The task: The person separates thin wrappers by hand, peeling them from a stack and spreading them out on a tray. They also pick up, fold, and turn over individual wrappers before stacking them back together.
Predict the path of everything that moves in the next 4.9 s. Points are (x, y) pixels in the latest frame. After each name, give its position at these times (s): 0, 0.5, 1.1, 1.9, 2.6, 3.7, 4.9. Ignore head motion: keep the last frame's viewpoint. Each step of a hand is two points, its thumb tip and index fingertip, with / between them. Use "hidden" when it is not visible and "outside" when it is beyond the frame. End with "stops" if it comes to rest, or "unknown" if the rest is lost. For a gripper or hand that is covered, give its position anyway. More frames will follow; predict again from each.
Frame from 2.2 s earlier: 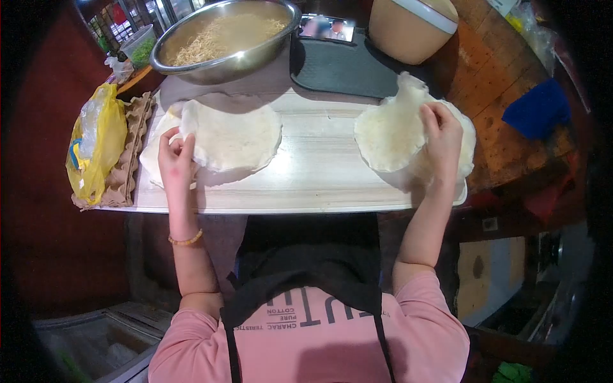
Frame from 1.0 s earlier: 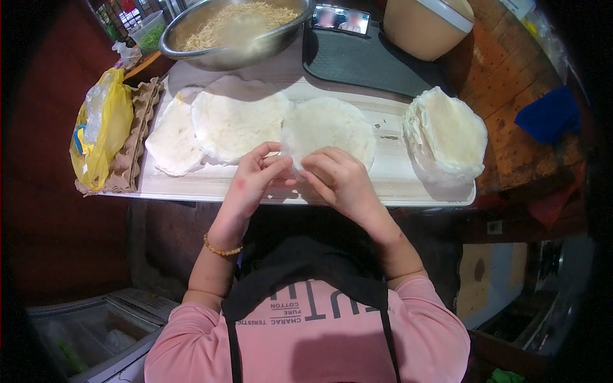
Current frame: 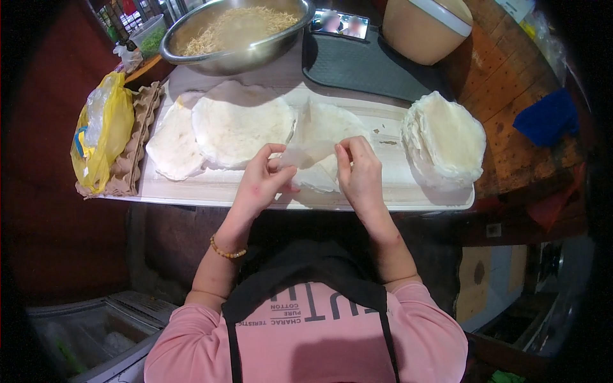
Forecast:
thin round white wrapper: (328, 139) (336, 139) (325, 150) (340, 151) (334, 166) stops
thin translucent white wrapper: hidden hidden (312, 177) (317, 190) (315, 182) (302, 180) (291, 174)
left hand: (294, 166)/(290, 151) (300, 158)/(298, 162) (290, 153)/(288, 162) (329, 151)/(320, 138) (315, 149)/(314, 141) (291, 142)/(295, 121) (283, 140)/(292, 124)
right hand: (339, 146)/(343, 145) (318, 159)/(322, 154) (346, 135)/(347, 135) (340, 149)/(345, 145) (339, 144)/(342, 143) (349, 136)/(349, 130) (348, 134)/(352, 131)

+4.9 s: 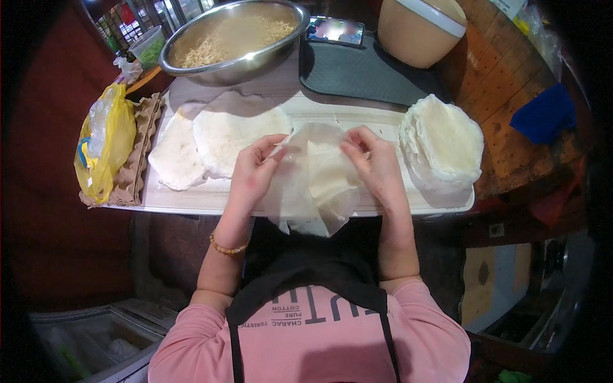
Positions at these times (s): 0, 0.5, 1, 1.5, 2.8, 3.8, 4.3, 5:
thin round white wrapper: (332, 175) (333, 187) (345, 163) (356, 159) (443, 138) (440, 142) (439, 145) hidden
thin translucent white wrapper: (290, 182) (283, 187) (270, 163) (257, 155) (235, 154) (443, 141) (443, 133) (447, 138)
thin stack of round wrappers: (238, 129) (238, 129) (238, 129) (238, 129) (238, 129) (238, 129) (251, 133) (341, 159)
left hand: (281, 149)/(290, 134) (272, 134)/(275, 149) (233, 121)/(242, 137) (206, 121)/(218, 130) (188, 132)/(200, 130) (225, 110)/(228, 105) (201, 135)/(192, 127) (307, 163)/(305, 151)
right hand: (345, 142)/(348, 138) (338, 134)/(341, 136) (378, 125)/(376, 132) (409, 129)/(405, 136) (473, 132)/(479, 123) (457, 125)/(453, 103) (472, 142)/(477, 133) (363, 180)/(363, 165)

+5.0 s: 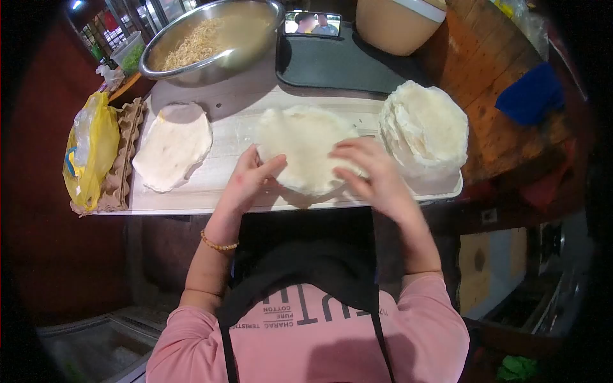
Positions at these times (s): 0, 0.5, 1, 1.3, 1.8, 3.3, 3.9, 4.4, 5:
thin stack of round wrappers: (308, 148) (310, 142) (311, 143) (311, 143) (308, 142) (288, 173) (284, 174) (255, 156) (257, 146)
thin round pale wrapper: hidden hidden hidden hidden hidden (308, 158) (320, 149) (349, 141) (399, 138)
left hand: (284, 156)/(282, 144) (294, 181)/(286, 147) (295, 185)/(284, 146) (294, 181)/(285, 146) (291, 168)/(286, 147) (274, 149)/(274, 146) (249, 134)/(252, 152) (209, 130)/(218, 133) (219, 139)/(219, 137)
right hand: (339, 170)/(338, 154) (308, 185)/(310, 172) (310, 178)/(310, 173) (313, 170)/(314, 166) (309, 160)/(309, 155) (309, 139)/(313, 136) (340, 119)/(339, 123) (395, 111)/(394, 123) (424, 104)/(419, 117)

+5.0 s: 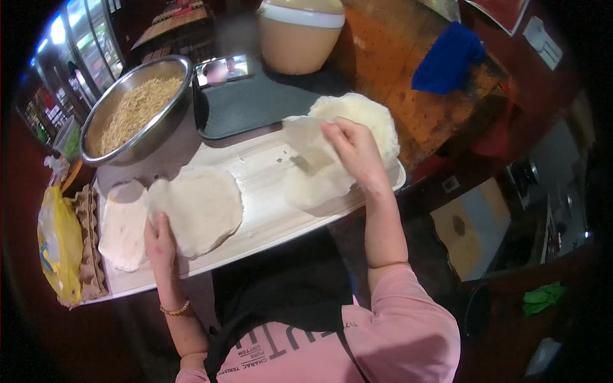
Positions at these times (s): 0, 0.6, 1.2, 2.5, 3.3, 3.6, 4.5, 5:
thin stack of round wrappers: (196, 209) (218, 196) (218, 196) (218, 197) (220, 186) (224, 187) (218, 188) (219, 206)
thin round pale wrapper: (316, 161) (351, 130) (352, 124) (341, 130) (329, 140) stops
left hand: (163, 211)/(163, 208) (187, 205)/(186, 197) (188, 206)/(188, 197) (192, 206)/(188, 196) (191, 207)/(200, 195) (215, 214)/(206, 193) (216, 222)/(201, 194) (220, 233)/(213, 215)
right hand: (331, 119)/(332, 132) (384, 119)/(385, 118) (385, 99)/(385, 97) (336, 132)/(357, 107) (230, 220)/(227, 210) (231, 211)/(230, 208) (230, 188)/(231, 183) (228, 202)/(225, 192)

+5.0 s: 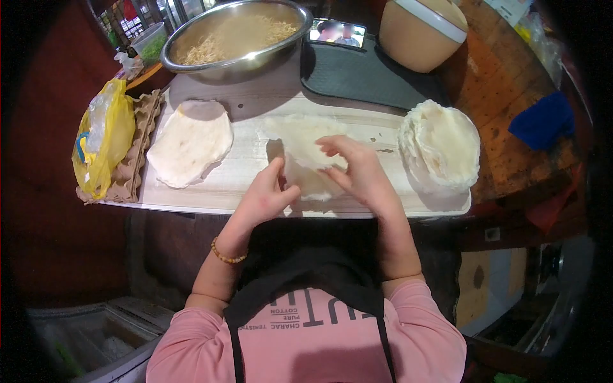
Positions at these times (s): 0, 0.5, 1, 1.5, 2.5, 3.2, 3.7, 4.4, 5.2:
thin stack of round wrappers: (308, 158) (316, 167) (317, 177) (300, 174) (306, 184) (301, 179) (282, 163) (283, 165) (276, 168)
thin round white wrapper: hidden hidden hidden (339, 167) (325, 179) (322, 174) (343, 155) (386, 151) (448, 128)
left hand: (295, 185)/(292, 165) (287, 162)/(289, 164) (285, 166)/(297, 148) (277, 137)/(278, 154) (300, 152)/(294, 120) (289, 143)/(283, 129) (252, 131)/(247, 150) (232, 133)/(232, 149) (227, 136)/(226, 152)
right hand: (325, 157)/(326, 147) (342, 136)/(342, 132) (347, 138)/(349, 123) (350, 129)/(354, 136) (314, 172)/(305, 161) (321, 142)/(328, 139) (374, 121)/(373, 129) (442, 121)/(435, 138) (493, 99)/(481, 102)

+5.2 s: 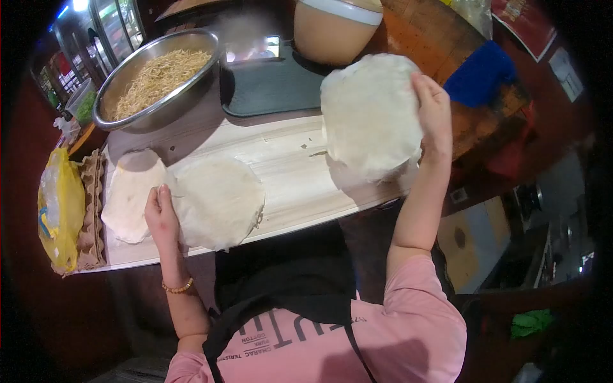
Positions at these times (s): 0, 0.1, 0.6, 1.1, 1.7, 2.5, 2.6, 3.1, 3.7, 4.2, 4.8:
thin stack of round wrappers: (216, 201) (217, 201) (217, 203) (251, 203) (252, 210) (259, 219) (259, 215) (258, 218) (250, 212) (240, 217) (239, 218)
thin round white wrapper: (372, 115) (381, 108) (375, 126) stops
left hand: (164, 183)/(168, 198) (164, 182)/(168, 198) (162, 188)/(173, 188) (234, 200)/(242, 191) (232, 197)/(235, 189) (234, 196)/(233, 198) (228, 191)/(227, 197) (234, 192)/(229, 186) (219, 189)/(219, 175) (209, 198)/(212, 166) (215, 191)/(213, 172)
right hand: (414, 71)/(402, 78) (430, 76)/(419, 81) (412, 106)/(417, 102) (243, 202)/(252, 169) (260, 187)/(263, 184) (252, 184)/(254, 180) (263, 169)/(266, 166) (247, 184)/(250, 177) (258, 181)/(259, 168) (247, 175)/(246, 171) (230, 189)/(232, 184)

